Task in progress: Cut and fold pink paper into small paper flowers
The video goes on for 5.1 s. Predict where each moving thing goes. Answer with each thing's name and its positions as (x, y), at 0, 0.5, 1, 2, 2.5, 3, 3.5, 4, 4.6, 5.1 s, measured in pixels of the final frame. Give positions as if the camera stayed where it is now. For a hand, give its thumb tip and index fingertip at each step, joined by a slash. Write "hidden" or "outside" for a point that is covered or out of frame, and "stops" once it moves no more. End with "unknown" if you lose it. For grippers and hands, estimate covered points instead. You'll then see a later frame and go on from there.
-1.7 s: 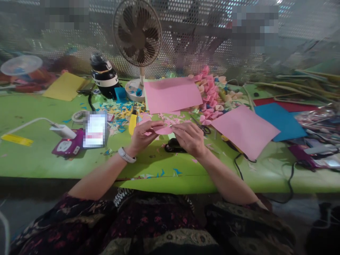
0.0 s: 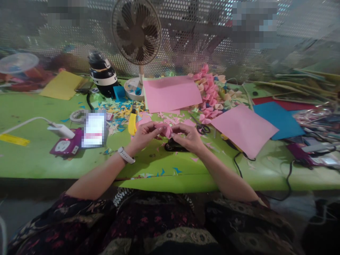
left hand: (165, 128)/(166, 128) (165, 126)/(163, 129) (165, 127)/(164, 128) (166, 130)/(166, 128) (166, 131)/(168, 127) (167, 131)/(167, 128) (167, 131)/(166, 129) (167, 131)/(166, 129) (169, 135)/(170, 134) (171, 143)/(170, 138)
right hand: (171, 135)/(168, 133) (172, 134)/(169, 133) (171, 135)/(168, 134) (171, 135)/(168, 133) (170, 135)/(167, 133) (172, 133)/(170, 132) (172, 132)/(170, 133) (171, 134)/(169, 133) (170, 137)/(167, 125) (169, 140)/(165, 136)

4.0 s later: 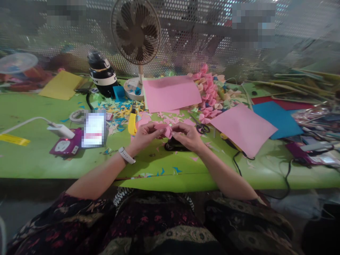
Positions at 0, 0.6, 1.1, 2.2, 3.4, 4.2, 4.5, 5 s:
left hand: (166, 130)/(165, 129) (168, 135)/(170, 134) (170, 143)/(169, 137) (167, 131)/(165, 135) (162, 133)/(165, 128) (163, 131)/(163, 125) (165, 131)/(163, 126) (165, 130)/(161, 123)
right hand: (171, 133)/(169, 133) (170, 136)/(167, 125) (169, 139)/(165, 135) (172, 128)/(173, 133) (171, 131)/(172, 133) (172, 130)/(172, 124) (172, 131)/(167, 128) (173, 131)/(165, 128)

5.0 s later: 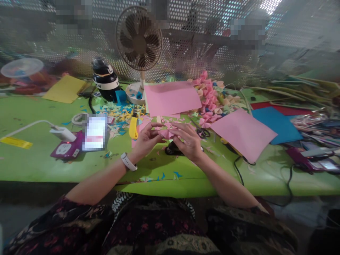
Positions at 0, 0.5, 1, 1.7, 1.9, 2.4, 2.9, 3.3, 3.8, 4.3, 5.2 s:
left hand: (166, 135)/(162, 127) (165, 134)/(161, 124) (166, 135)/(163, 128) (163, 135)/(166, 130) (165, 135)/(166, 131) (166, 135)/(166, 133) (166, 136)/(167, 129) (161, 128)/(164, 124) (165, 134)/(165, 129) (162, 132)/(165, 127) (163, 132)/(165, 128)
right hand: (173, 135)/(166, 132) (171, 138)/(163, 131) (171, 137)/(165, 133) (172, 136)/(167, 131) (172, 136)/(166, 133) (171, 136)/(165, 135) (172, 135)/(167, 132) (175, 132)/(167, 129) (173, 133)/(167, 132) (180, 130)/(177, 121) (179, 129)/(175, 124)

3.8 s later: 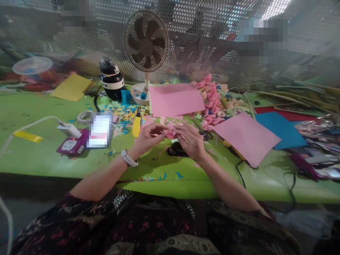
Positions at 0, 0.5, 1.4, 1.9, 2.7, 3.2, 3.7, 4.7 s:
right hand: (176, 134)/(170, 132) (184, 131)/(181, 122) (183, 130)/(179, 125) (180, 131)/(176, 127) (181, 130)/(177, 127) (178, 135)/(174, 128) (177, 135)/(169, 132) (175, 136)/(168, 134)

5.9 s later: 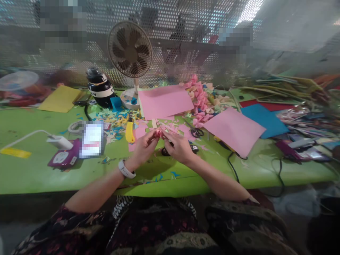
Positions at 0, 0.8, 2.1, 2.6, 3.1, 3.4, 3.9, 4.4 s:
large pink paper sheet: (235, 130) (235, 130) (240, 127) (187, 92) (160, 104) stops
left hand: (160, 138)/(162, 127) (160, 136)/(160, 127) (158, 134)/(158, 131) (158, 136)/(159, 131) (156, 136)/(160, 134) (156, 136)/(158, 135) (155, 132)/(153, 136) (158, 137)/(159, 135)
right hand: (165, 140)/(160, 132) (163, 137)/(159, 131) (219, 126)/(218, 129) (163, 87)/(162, 92) (145, 92)/(147, 96) (155, 116)/(156, 114) (179, 121)/(178, 121) (164, 137)/(159, 131)

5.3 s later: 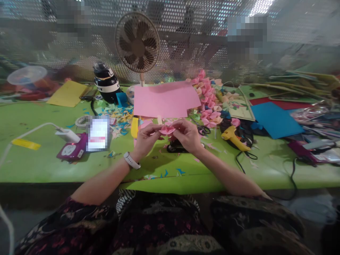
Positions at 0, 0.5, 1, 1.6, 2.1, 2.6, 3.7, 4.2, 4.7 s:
small folded pink paper flower: (167, 130) (169, 131) (169, 128) (177, 122) stops
black-handled scissors: (203, 130) (203, 130) (203, 130) hidden hidden (203, 129) (195, 122) (190, 118) (185, 116)
left hand: (165, 131)/(164, 129) (166, 132)/(166, 130) (165, 130)/(164, 132) (151, 118)/(151, 123) (154, 120)/(153, 119) (161, 121)/(157, 123) (162, 118)/(154, 104) (161, 118)/(157, 116) (166, 120)/(160, 118)
right hand: (170, 131)/(171, 127) (170, 131)/(172, 128) (173, 130)/(172, 124) (182, 119)/(181, 114) (184, 122)/(180, 118) (203, 127)/(202, 126) unknown

